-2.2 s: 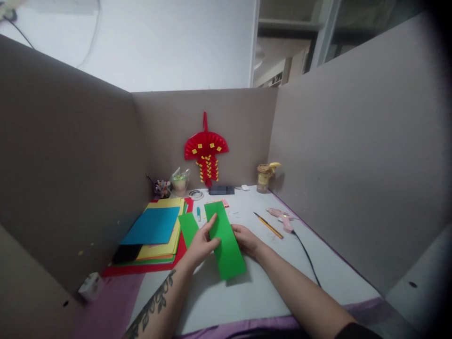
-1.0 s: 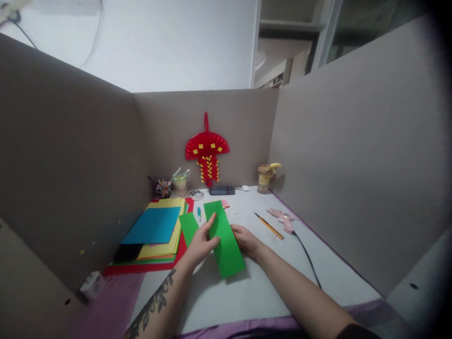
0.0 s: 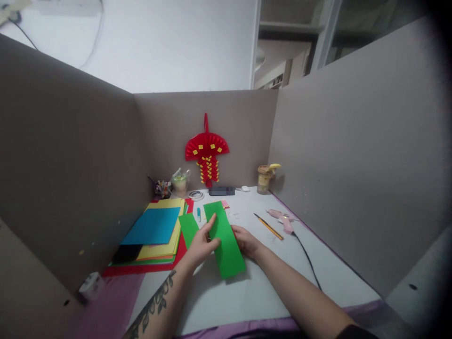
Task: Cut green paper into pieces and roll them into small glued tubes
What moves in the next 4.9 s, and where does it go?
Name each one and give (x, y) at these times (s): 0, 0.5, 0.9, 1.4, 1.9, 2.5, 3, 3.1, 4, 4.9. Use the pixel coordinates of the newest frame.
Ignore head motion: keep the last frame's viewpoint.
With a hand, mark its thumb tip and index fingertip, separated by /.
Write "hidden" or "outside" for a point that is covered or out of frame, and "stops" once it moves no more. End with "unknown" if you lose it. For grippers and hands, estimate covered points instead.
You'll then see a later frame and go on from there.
green paper strip: (225, 240) (225, 240) (225, 240) (225, 240) (225, 240) (217, 237) (218, 231) (221, 226) (222, 240) (222, 242)
red-handled scissors: hidden hidden hidden hidden hidden (228, 229) (227, 229) (225, 226) (216, 221) (158, 217)
left hand: (220, 239)/(214, 214) (220, 240)/(215, 215) (220, 240)/(215, 216) (220, 240)/(215, 215) (220, 240)/(215, 215) (212, 234)/(213, 217) (213, 229)/(210, 223) (220, 234)/(218, 234) (210, 230)/(210, 235) (214, 226)/(217, 229)

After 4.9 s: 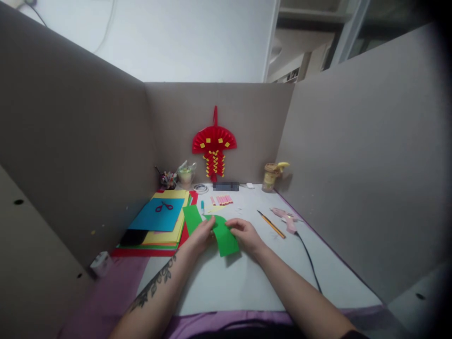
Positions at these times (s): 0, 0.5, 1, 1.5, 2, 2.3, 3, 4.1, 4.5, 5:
green paper strip: (224, 234) (216, 226) (219, 229) (209, 245) (232, 210) (214, 227) (214, 224) (213, 222) (204, 218) (208, 216)
green paper strip: (193, 219) (193, 219) (197, 226) (203, 227) (198, 211) (216, 252) (214, 224) (213, 222) (204, 218) (208, 216)
left hand: (217, 219)/(220, 222) (208, 214)/(210, 211) (187, 210)/(190, 212) (196, 211)/(199, 216) (196, 214)/(193, 206) (208, 216)/(212, 218) (214, 219)/(211, 206) (215, 221)/(217, 221) (203, 211)/(206, 208) (207, 215)/(211, 212)
right hand: (231, 231)/(227, 225) (229, 234)/(223, 234) (229, 233)/(225, 232) (221, 245)/(215, 246) (238, 220)/(237, 215) (224, 236)/(218, 235) (221, 231)/(215, 230) (220, 229)/(216, 231) (220, 230)/(217, 237) (223, 229)/(222, 232)

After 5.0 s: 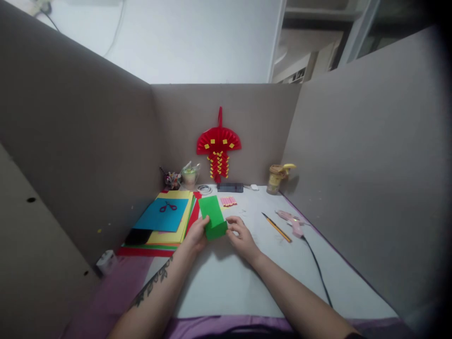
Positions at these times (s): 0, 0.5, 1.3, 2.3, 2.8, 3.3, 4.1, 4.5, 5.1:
green paper strip: (213, 218) (218, 218) (226, 225) (227, 227) (228, 227) (227, 227) (229, 227) (216, 229) (224, 221)
green paper strip: (213, 218) (218, 218) (226, 225) (227, 227) (228, 227) (227, 227) (229, 227) (216, 229) (224, 221)
left hand: (212, 216)/(216, 213) (218, 220)/(222, 216) (221, 223)/(220, 229) (221, 224)/(221, 231) (221, 223)/(220, 232) (221, 224)/(221, 232) (212, 217)/(226, 240) (215, 221)/(219, 219) (225, 225)/(230, 226)
right hand: (227, 231)/(226, 234) (230, 227)/(233, 235) (233, 223)/(236, 229) (235, 222)/(236, 228) (234, 222)/(236, 229) (234, 222)/(236, 229) (236, 222)/(239, 227) (227, 240)/(228, 240) (231, 227)/(233, 231)

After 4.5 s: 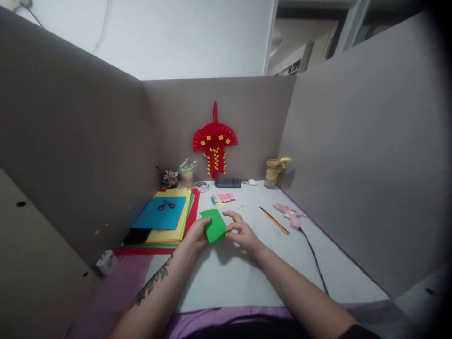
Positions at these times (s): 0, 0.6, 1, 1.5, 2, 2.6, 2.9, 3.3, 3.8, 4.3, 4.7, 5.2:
green paper strip: (214, 225) (222, 218) (222, 219) (222, 218) (225, 218) (224, 216) (225, 216) (226, 217) (226, 216) (228, 216) (226, 219) (224, 220)
green paper strip: (214, 225) (222, 218) (222, 219) (222, 218) (225, 218) (224, 216) (225, 216) (226, 217) (226, 216) (228, 216) (226, 219) (224, 220)
left hand: (212, 217)/(217, 215) (223, 221)/(228, 222) (225, 226)/(230, 227) (223, 224)/(229, 225) (224, 223)/(227, 227) (219, 222)/(217, 229) (220, 222)/(218, 229) (220, 222)/(218, 231) (219, 221)/(217, 231) (220, 222)/(220, 230) (219, 222)/(218, 228) (218, 221)/(217, 224)
right hand: (225, 235)/(226, 236) (229, 222)/(231, 227) (230, 222)/(231, 227) (230, 221)/(233, 222) (234, 218)/(236, 221) (233, 220)/(233, 214) (232, 219)/(234, 221) (234, 217)/(235, 221) (234, 217)/(237, 214) (234, 216)/(235, 219) (232, 220)/(235, 223) (231, 220)/(233, 219)

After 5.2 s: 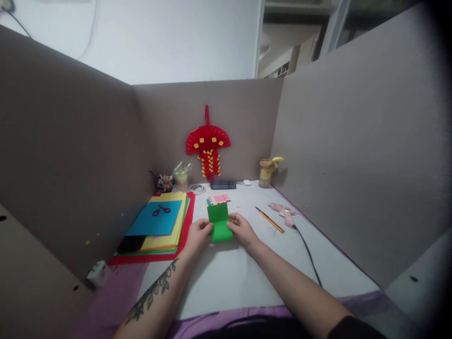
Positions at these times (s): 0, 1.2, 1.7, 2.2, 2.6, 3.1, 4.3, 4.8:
green paper strip: (220, 222) (221, 218) (221, 222) (223, 223) (223, 224) (223, 232) stops
green paper strip: (220, 222) (221, 218) (221, 222) (223, 223) (223, 224) (223, 232) stops
right hand: (227, 222)/(228, 221) (229, 219)/(232, 225) (229, 220)/(230, 218) (230, 223)/(233, 224) (229, 224)/(228, 223) (233, 224)/(230, 224) (226, 229)/(226, 229) (227, 231)/(227, 232)

